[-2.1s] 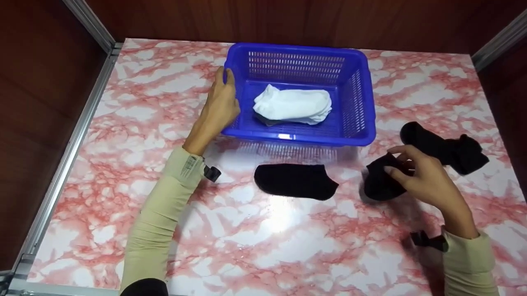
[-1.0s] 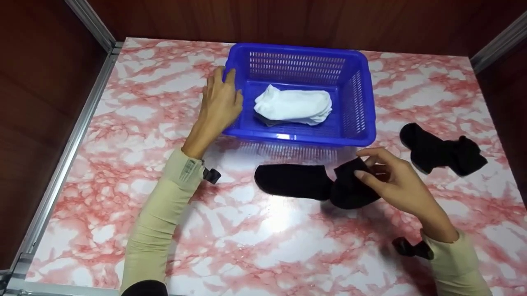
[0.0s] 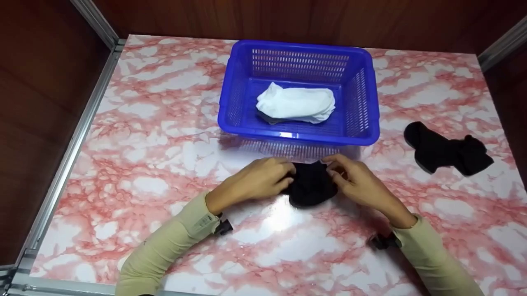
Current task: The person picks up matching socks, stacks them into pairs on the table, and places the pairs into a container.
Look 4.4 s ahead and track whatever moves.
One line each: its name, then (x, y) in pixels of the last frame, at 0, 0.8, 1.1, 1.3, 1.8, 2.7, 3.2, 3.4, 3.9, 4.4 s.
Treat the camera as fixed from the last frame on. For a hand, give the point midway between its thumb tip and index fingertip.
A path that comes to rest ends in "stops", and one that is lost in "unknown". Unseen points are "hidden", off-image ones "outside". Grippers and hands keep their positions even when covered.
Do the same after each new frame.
black ankle sock: (311, 184) (311, 179) (315, 181) (310, 179) (322, 174) (300, 179) (293, 178) (289, 178) (308, 178) (314, 173)
left hand: (297, 174) (303, 178) (315, 168) (310, 163) (312, 169) (286, 157) (285, 158) (296, 158) (311, 161) (306, 167)
right hand: (329, 165) (328, 165) (318, 176) (325, 173) (343, 165) (338, 179) (312, 178) (302, 176) (309, 166) (328, 157)

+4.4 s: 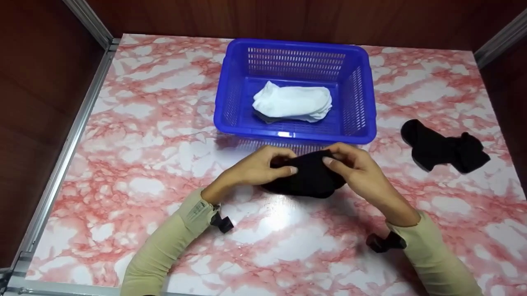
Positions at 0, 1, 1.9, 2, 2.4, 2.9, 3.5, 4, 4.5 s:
black ankle sock: (296, 191) (296, 191) (295, 181) (295, 182) (295, 183) (296, 181) (304, 166) (306, 142) (306, 118)
black ankle sock: (311, 172) (296, 179) (295, 176) (295, 177) (295, 178) (296, 176) (304, 163) (305, 139) (305, 115)
left hand: (303, 166) (275, 167) (274, 163) (273, 166) (271, 167) (270, 160) (276, 150) (277, 128) (281, 101)
right hand: (325, 156) (326, 172) (327, 171) (327, 173) (325, 172) (326, 169) (339, 155) (339, 130) (336, 106)

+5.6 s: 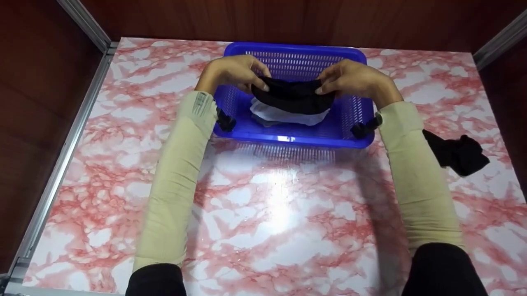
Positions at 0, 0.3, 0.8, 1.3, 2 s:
right hand: (321, 88) (324, 91) (323, 93) (318, 98) (322, 89)

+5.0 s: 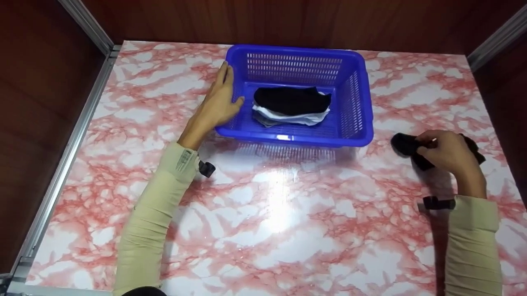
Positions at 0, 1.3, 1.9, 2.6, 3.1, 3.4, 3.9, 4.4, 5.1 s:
black ankle sock: (416, 150) (346, 173) (303, 189) (309, 186) (305, 189) (298, 187) (296, 185) (290, 184) (290, 187)
left hand: (241, 79) (251, 82) (296, 161) (311, 184) (315, 175) (303, 171) (290, 164) (266, 175) (275, 175)
right hand: (419, 141) (357, 171) (316, 184) (328, 175) (316, 164) (313, 164) (315, 186) (318, 177) (315, 184)

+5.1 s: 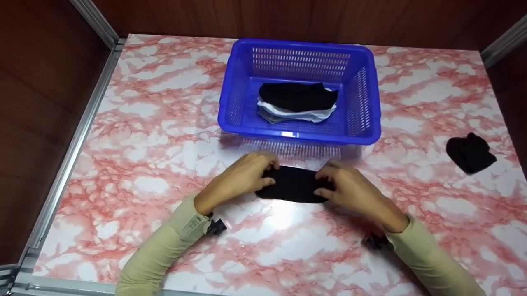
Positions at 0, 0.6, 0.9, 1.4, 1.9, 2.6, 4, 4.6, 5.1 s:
black ankle sock: (470, 154) (470, 154) (470, 154) (470, 154) (470, 154) (470, 154) (463, 152) (459, 145) (446, 136)
left hand: (279, 172) (278, 177) (281, 172) (284, 135) (263, 90) (243, 66) (236, 71) stops
right hand: (320, 181) (322, 184) (323, 182) (342, 169) (392, 143) (453, 114) (470, 143) (467, 135) (453, 125)

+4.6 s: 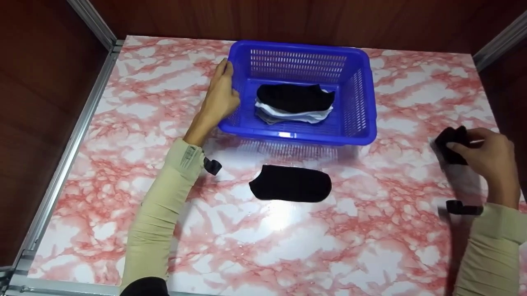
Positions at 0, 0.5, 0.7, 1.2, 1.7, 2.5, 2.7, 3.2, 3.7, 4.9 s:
black ankle sock: (452, 145) (439, 136) (425, 136) (360, 162) (319, 179) (297, 183) (297, 183) (298, 178) (300, 180) (305, 176)
left hand: (235, 72) (235, 72) (234, 72) (240, 67) (293, 147) (291, 179) (291, 180) (280, 172) (277, 169) (284, 165)
right hand: (461, 136) (447, 126) (431, 126) (362, 152) (317, 171) (299, 173) (292, 174) (330, 169) (344, 177) (340, 171)

